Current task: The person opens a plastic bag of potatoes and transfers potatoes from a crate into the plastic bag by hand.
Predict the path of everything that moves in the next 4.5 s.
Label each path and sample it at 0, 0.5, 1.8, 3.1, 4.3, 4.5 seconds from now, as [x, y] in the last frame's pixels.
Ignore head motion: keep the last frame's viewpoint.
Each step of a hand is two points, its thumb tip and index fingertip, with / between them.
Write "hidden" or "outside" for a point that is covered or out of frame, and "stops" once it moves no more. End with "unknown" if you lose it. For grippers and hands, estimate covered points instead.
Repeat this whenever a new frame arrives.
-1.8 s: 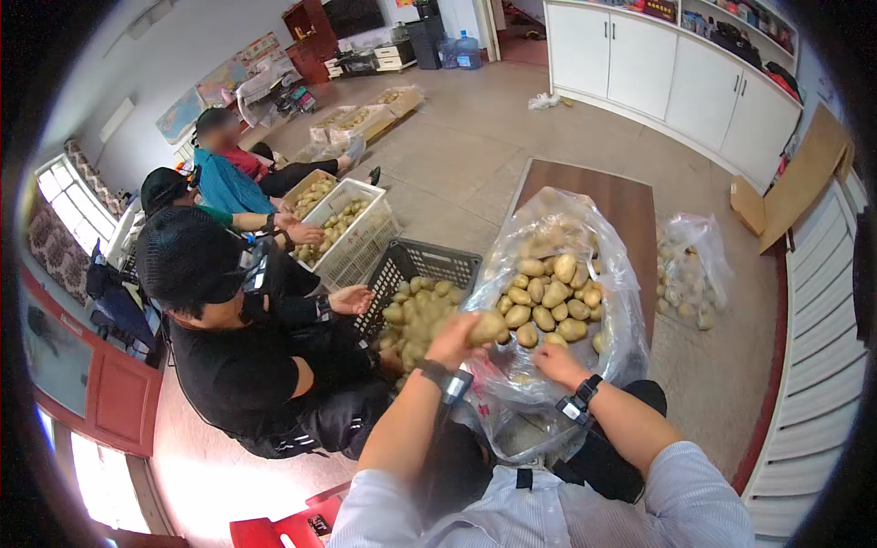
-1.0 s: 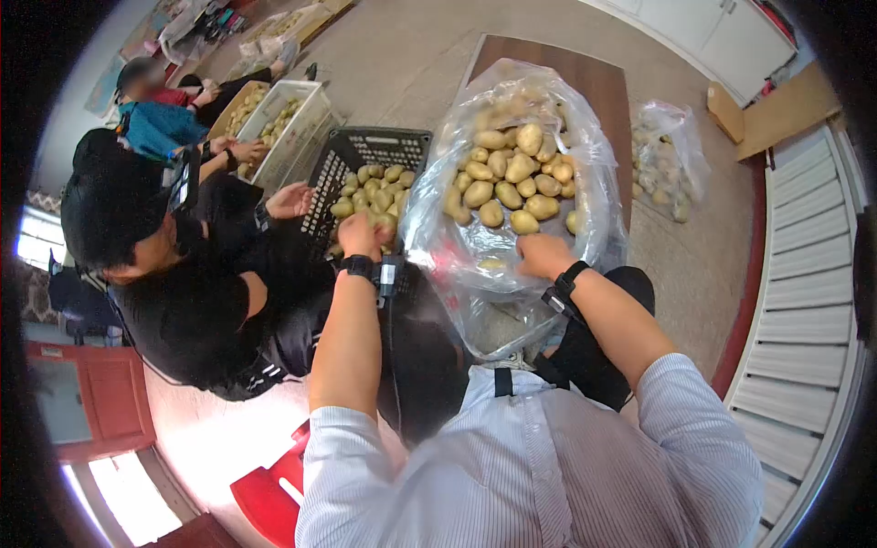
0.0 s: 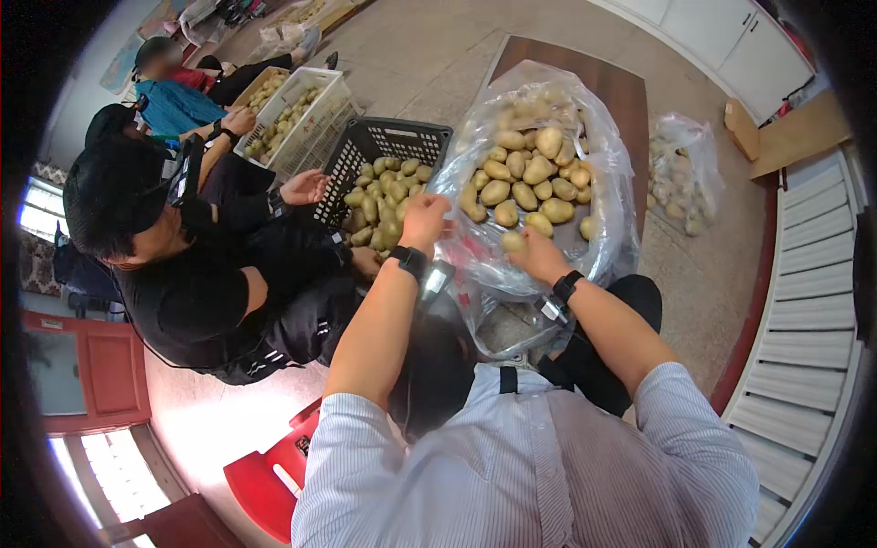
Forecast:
yellow potato: [514, 241] [499, 234] [390, 229] hidden hidden hidden
yellow potato: [539, 225] [539, 225] [539, 225] [525, 225] [394, 215] [393, 218]
left hand: [448, 195]/[445, 196] [491, 213]/[492, 218] [382, 222]/[375, 224] [477, 205]/[475, 206] [387, 197]/[392, 195] [384, 200]/[390, 198]
right hand: [510, 254]/[523, 236] [503, 224]/[507, 215] [551, 271]/[551, 262] [519, 225]/[525, 220] [581, 207]/[601, 189] [569, 226]/[592, 201]

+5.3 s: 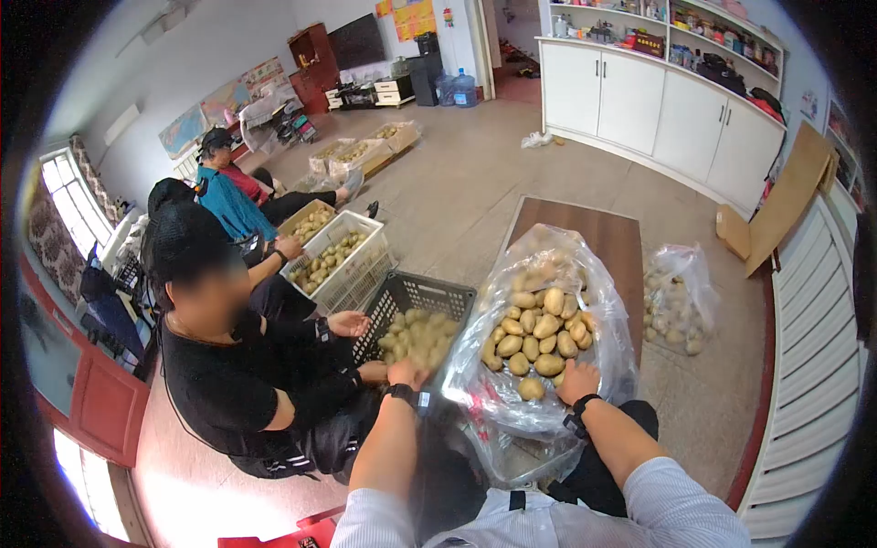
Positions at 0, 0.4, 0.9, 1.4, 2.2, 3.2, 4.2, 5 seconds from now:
yellow potato: [530, 389] [530, 389] [515, 375] [469, 356] hidden hidden hidden hidden
yellow potato: hidden hidden hidden [534, 386] [533, 388] [458, 356] hidden hidden
left hand: [422, 365]/[416, 360] [441, 351]/[434, 346] [498, 357]/[504, 362] [471, 348]/[472, 346] [425, 357]/[414, 359] [456, 346]/[459, 346] [411, 345]/[416, 348] [439, 348]/[440, 348]
right hand: [560, 382]/[573, 363] [554, 387]/[570, 368] [515, 383]/[527, 361] [555, 380]/[559, 366] [552, 381]/[566, 367] [558, 389]/[559, 386] [563, 389]/[567, 385] [528, 379]/[525, 375]

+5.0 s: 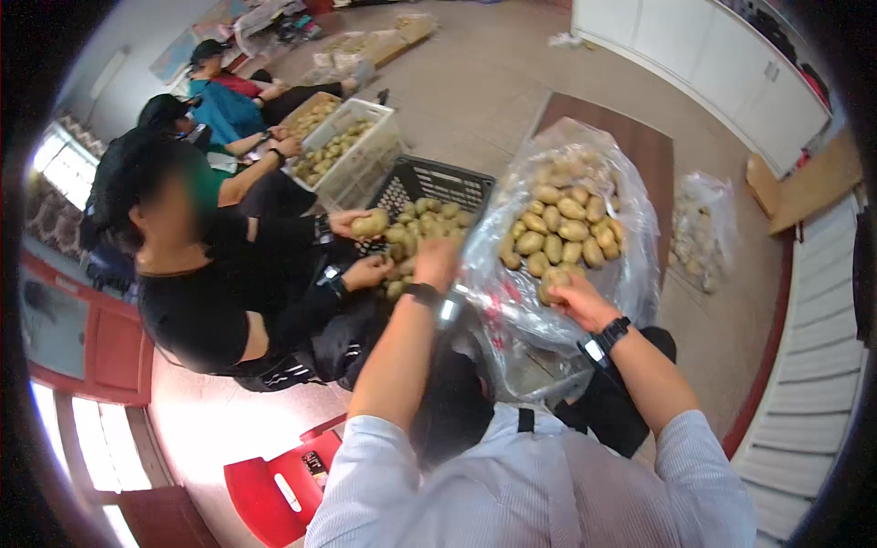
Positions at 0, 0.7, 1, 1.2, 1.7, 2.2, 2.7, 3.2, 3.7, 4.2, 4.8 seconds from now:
yellow potato: [554, 284] [478, 250] [435, 265] [443, 260] hidden hidden hidden hidden hidden hidden hidden
yellow potato: hidden hidden [570, 274] [570, 274] [570, 274] [570, 274] [570, 274] [570, 274] [570, 274] [570, 274] [544, 288]
left hand: [453, 239]/[455, 240] [471, 229]/[478, 237] [434, 246]/[430, 246] [438, 238]/[440, 242] [513, 283]/[497, 297] [553, 289]/[554, 302] [552, 297]/[548, 299] [550, 299]/[541, 307] [539, 324]/[533, 330] [525, 314]/[521, 317] [536, 298]/[527, 302]
right hand: [551, 283]/[548, 279] [529, 298]/[548, 284] [550, 321]/[566, 306] [567, 315]/[571, 311] [558, 305]/[565, 305] [558, 305]/[560, 309] [576, 293]/[593, 294] [557, 297]/[562, 309] [541, 329]/[548, 334] [546, 329]/[557, 330] [551, 298]/[543, 288]

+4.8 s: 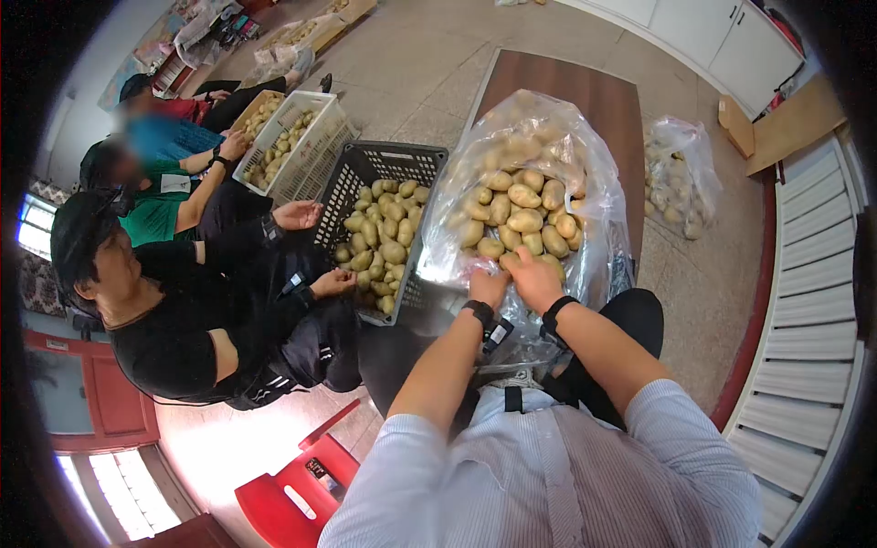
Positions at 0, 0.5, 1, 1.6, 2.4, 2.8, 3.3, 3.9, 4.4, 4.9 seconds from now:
yellow potato: [513, 259] [522, 266] [488, 254] [413, 233] hidden hidden hidden hidden hidden hidden
long yellow potato: hidden hidden hidden [548, 240] [524, 266] [496, 264] [484, 257] [396, 240] [384, 246] hidden
yellow potato: hidden hidden hidden hidden hidden hidden hidden [529, 246] [529, 246] [534, 266]
left hand: [504, 271]/[497, 275] [471, 287]/[452, 293] [465, 234]/[468, 241] [399, 221]/[405, 216] [392, 235]/[389, 235] [473, 242]/[466, 234] [476, 247]/[474, 242] [377, 223]/[391, 226] [373, 234]/[382, 233] [385, 237]/[385, 235]
right hand: [519, 271]/[509, 261] [520, 279]/[516, 259] [484, 259]/[485, 253] [539, 264]/[545, 251] [517, 275]/[527, 253] [504, 248]/[498, 268] [499, 251]/[495, 253] [546, 254]/[544, 242] [547, 267]/[547, 247] [531, 272]/[540, 255]

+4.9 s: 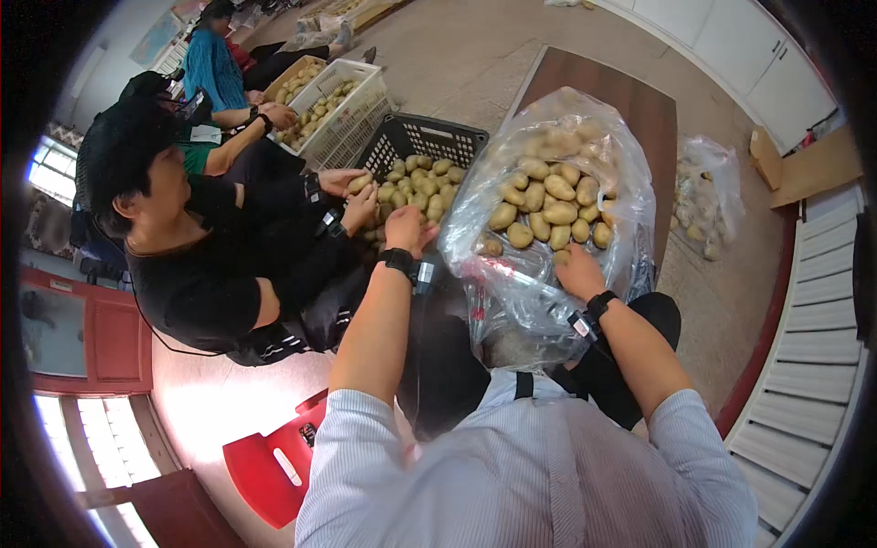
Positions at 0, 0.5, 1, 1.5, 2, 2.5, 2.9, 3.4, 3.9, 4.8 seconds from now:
yellow potato: [562, 256] [510, 235] [445, 211] hidden hidden hidden hidden hidden hidden hidden
yellow potato: hidden hidden hidden [494, 247] [512, 257] [511, 251] [477, 219] [416, 213] hidden hidden
left hand: [419, 207]/[419, 206] [478, 208]/[477, 213] [430, 196]/[438, 197] [411, 208]/[412, 209] [466, 214]/[464, 211] [506, 226]/[505, 228] [477, 201]/[482, 207] [407, 199]/[414, 201] [398, 214]/[395, 208] [444, 200]/[442, 200]
right hand: [558, 261]/[569, 246] [518, 223]/[515, 232] [502, 250]/[495, 241] [509, 265]/[507, 260] [524, 263]/[529, 249] [528, 239]/[516, 236] [533, 237]/[527, 236] [550, 249]/[551, 242] [531, 255]/[523, 237] [534, 276]/[527, 256]

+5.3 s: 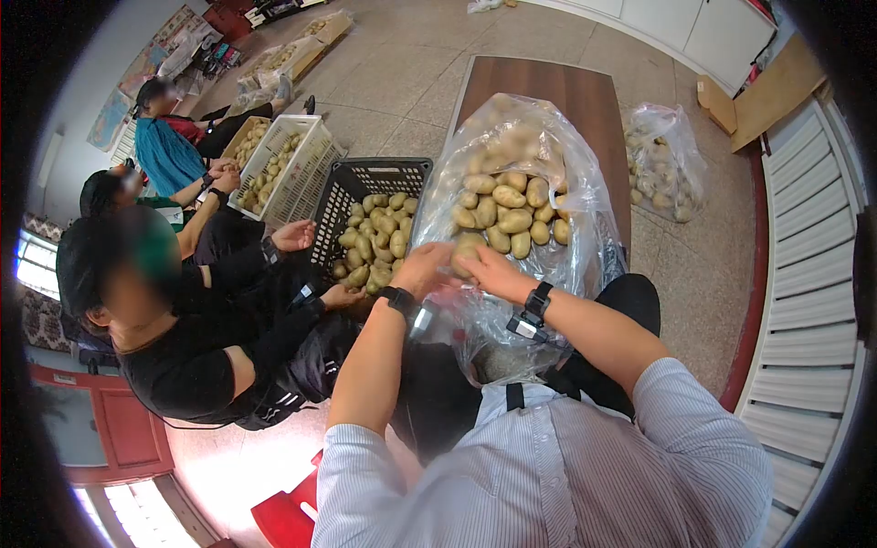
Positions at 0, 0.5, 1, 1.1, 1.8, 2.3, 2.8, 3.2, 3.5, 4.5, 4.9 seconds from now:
yellow potato: [465, 260] [435, 250] [405, 244] [402, 246] hidden hidden hidden hidden hidden hidden hidden
yellow potato: hidden hidden hidden hidden [512, 250] [516, 250] [516, 249] [517, 252] [496, 266] hidden hidden
left hand: [446, 240]/[449, 246] [425, 228]/[434, 235] [411, 250]/[400, 237] [407, 252]/[396, 242] [377, 256]/[376, 252] [385, 270]/[369, 273] [389, 240]/[392, 239] [413, 239]/[415, 237] [420, 239]/[422, 243] [398, 256]/[386, 251] [388, 266]/[370, 270]
right hand: [460, 256]/[466, 257] [497, 236]/[493, 225] [521, 238]/[514, 221] [520, 241]/[515, 224] [515, 262]/[512, 249] [521, 274]/[520, 268] [516, 282]/[519, 269] [508, 277]/[513, 264] [489, 272]/[493, 260] [515, 258]/[509, 250] [520, 270]/[514, 254]

